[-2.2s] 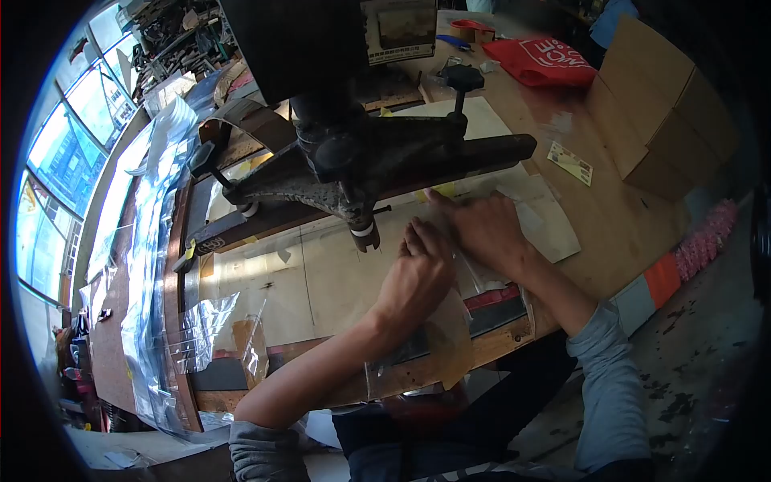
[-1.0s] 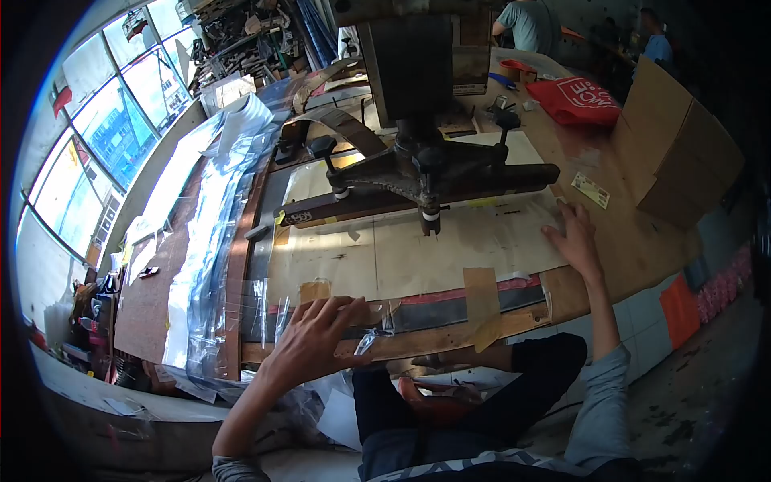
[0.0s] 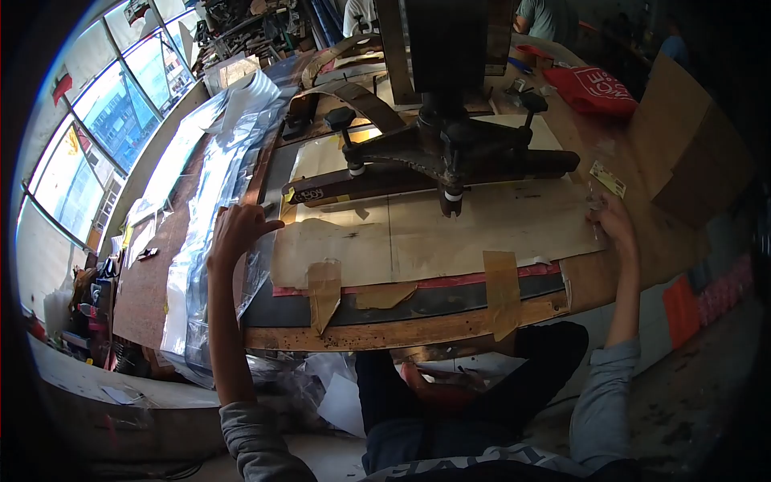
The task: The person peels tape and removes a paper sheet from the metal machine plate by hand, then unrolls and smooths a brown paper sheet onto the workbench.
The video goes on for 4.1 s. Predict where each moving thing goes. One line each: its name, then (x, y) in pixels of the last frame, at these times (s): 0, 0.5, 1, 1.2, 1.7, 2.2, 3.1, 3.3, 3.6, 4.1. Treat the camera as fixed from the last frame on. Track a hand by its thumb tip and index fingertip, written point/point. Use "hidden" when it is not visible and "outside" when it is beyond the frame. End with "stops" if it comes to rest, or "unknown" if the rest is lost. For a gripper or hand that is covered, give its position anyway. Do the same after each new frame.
long clear plastic sleeve: (428, 235) (422, 242) (413, 256) (413, 264) (396, 249) (412, 223) (393, 302) (405, 372) (474, 447) (502, 264)
left hand: (278, 226)/(255, 230) (275, 231)/(252, 236) (259, 256)/(250, 253) (258, 263)/(246, 259) (234, 257)/(225, 252) (259, 220)/(256, 216) (263, 294)/(262, 305) (420, 449)/(433, 413) (419, 443)/(431, 406) (336, 268)/(329, 243)
right hand: (589, 215)/(589, 198) (596, 200)/(594, 196) (598, 206)/(596, 206) (598, 208)/(597, 208) (576, 214)/(576, 203) (575, 190)/(575, 186) (498, 290)/(527, 226) (396, 451)/(406, 370) outside (653, 204)/(652, 197)

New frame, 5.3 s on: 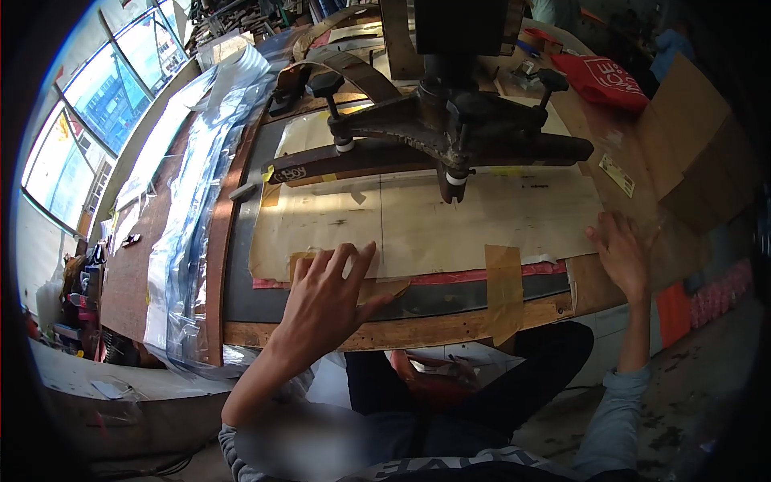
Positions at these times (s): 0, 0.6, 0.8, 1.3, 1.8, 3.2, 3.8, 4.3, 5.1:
long clear plastic sleeve: (494, 259) (474, 210) (452, 207) (459, 207) (455, 208) (457, 208) (457, 207) (457, 205) (466, 221)
left hand: (382, 298)/(368, 248) (372, 240)/(361, 197) (373, 240)/(358, 209) (364, 237)/(357, 212) (358, 236)/(355, 216) (359, 235)/(357, 222) (353, 232)/(352, 219) (352, 233)/(352, 222) (360, 295)/(347, 246)
right hand: (589, 230)/(603, 212) (573, 199)/(580, 171) (574, 197)/(579, 174) (583, 196)/(588, 175) (587, 194)/(590, 177) (588, 197)/(591, 177) (588, 195)/(590, 174) (586, 195)/(591, 176) (595, 213)/(598, 194)

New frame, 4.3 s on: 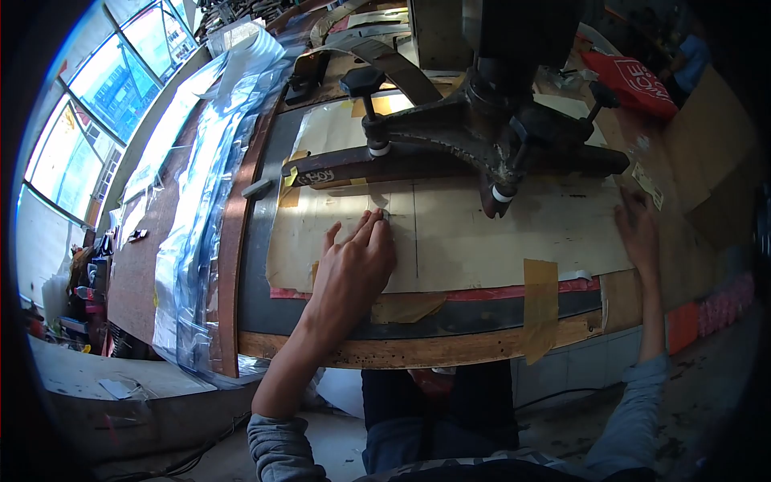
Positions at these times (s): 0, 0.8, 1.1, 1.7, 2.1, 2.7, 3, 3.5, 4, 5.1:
long clear plastic sleeve: (496, 214) (509, 236) (509, 236) (509, 236) (509, 236) (509, 236) (509, 236) (509, 236) (509, 236) (510, 218)
left hand: (383, 242)/(383, 230) (392, 312)/(380, 260) (371, 304)/(351, 268) (361, 306)/(355, 289) (343, 311)/(338, 316) (341, 309)/(336, 316) (353, 309)/(347, 289) (387, 290)/(385, 246) unknown
right hand: (621, 208)/(625, 188) (631, 230)/(634, 210) (611, 268)/(613, 254) (621, 289)/(617, 277) (621, 314)/(618, 293) (621, 315)/(619, 294) (620, 305)/(618, 290) (603, 260)/(607, 232) (600, 260)/(603, 231) (620, 233)/(624, 210)

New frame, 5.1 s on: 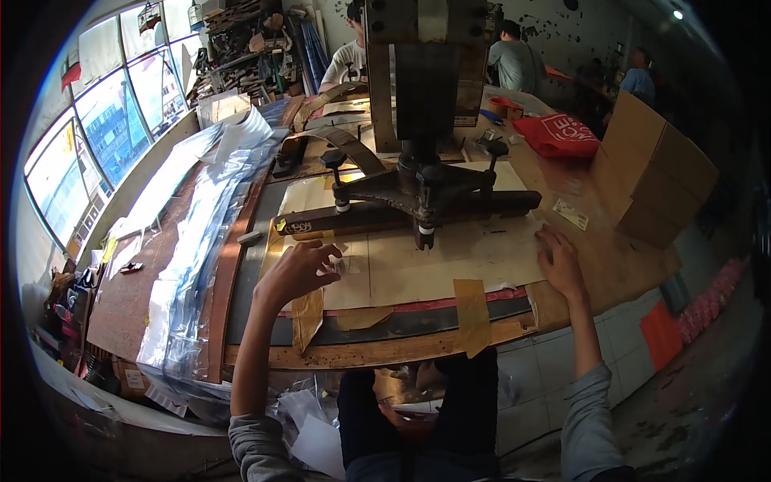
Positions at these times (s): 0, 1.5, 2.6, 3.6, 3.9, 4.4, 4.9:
long clear plastic sleeve: (440, 251) (443, 272) (401, 231) (406, 231) (401, 234) (406, 336) (615, 258)
left hand: (336, 275)/(336, 258) (327, 277)/(323, 244) (270, 226)/(267, 214) (247, 227)/(246, 228) (250, 231)/(249, 233) (272, 314)/(270, 308) (255, 320)/(257, 320)
right hand: (541, 252)/(542, 233) (565, 253)/(549, 246) (528, 226)/(536, 231) (532, 224)/(537, 230) (530, 223)/(537, 232) (534, 289)/(537, 280) (624, 223)/(622, 229)

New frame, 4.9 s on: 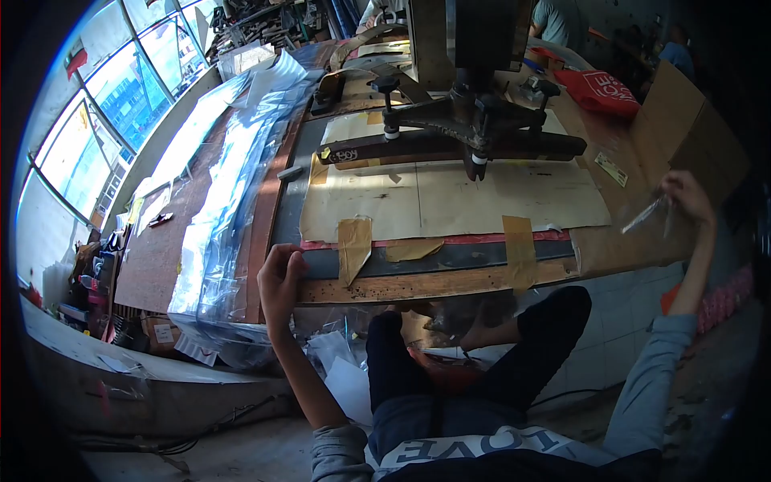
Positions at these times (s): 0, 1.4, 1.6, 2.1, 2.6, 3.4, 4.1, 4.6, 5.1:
taped beige paper sheet with red backing: (454, 183) (456, 184) (455, 185) (454, 185) (454, 182) (458, 182) (438, 220) (342, 245) (241, 218)
left hand: (299, 252)/(300, 253) (313, 219)/(309, 230) (319, 227)/(309, 228) (318, 226)/(294, 218) (319, 219)/(288, 214) (336, 234)/(306, 216) (299, 262)/(298, 262) (154, 318)/(147, 308) (153, 311)/(148, 307)
right hand: (663, 185)/(661, 190) (532, 294)/(544, 265) (523, 293)/(525, 282) (533, 258)/(537, 255) (549, 237)/(554, 237) (552, 268)/(559, 259) (566, 259)/(574, 237) (485, 325)/(489, 283) (527, 256)/(534, 237)

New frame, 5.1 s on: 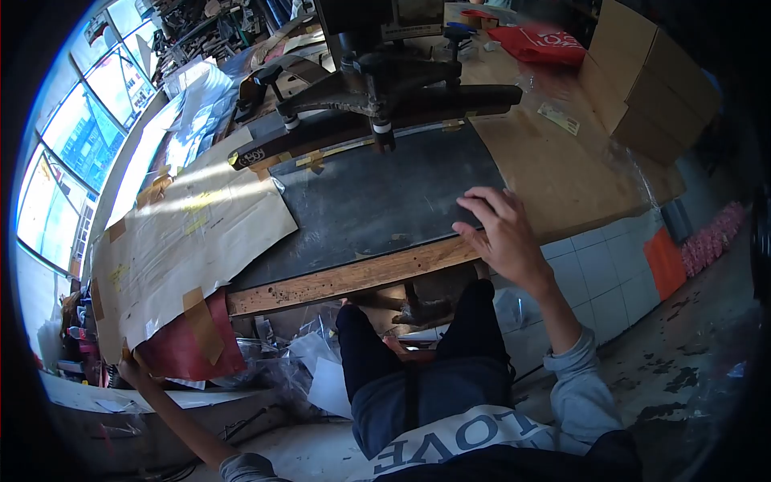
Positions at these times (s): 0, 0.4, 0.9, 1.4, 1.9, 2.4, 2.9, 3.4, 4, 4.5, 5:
taped beige paper sheet with red backing: (183, 241) (185, 231) (215, 243) (215, 243) (215, 243) (202, 241) (192, 240) (191, 229) (183, 217) stops
left hand: (129, 347)/(125, 344) (126, 331)/(124, 334) (150, 378)/(136, 383) (287, 337)/(283, 326) (289, 302)/(276, 293) (223, 264)/(233, 239) (213, 266)/(218, 250) (208, 262)/(207, 260) (183, 253)/(180, 258) stops
right hand: (455, 229)/(464, 206) (478, 189)/(481, 184) (493, 183)/(500, 194) (494, 185)/(501, 197) (495, 185)/(501, 198) (500, 183)/(505, 194) (505, 180)/(506, 186) (508, 180)/(510, 192) stops

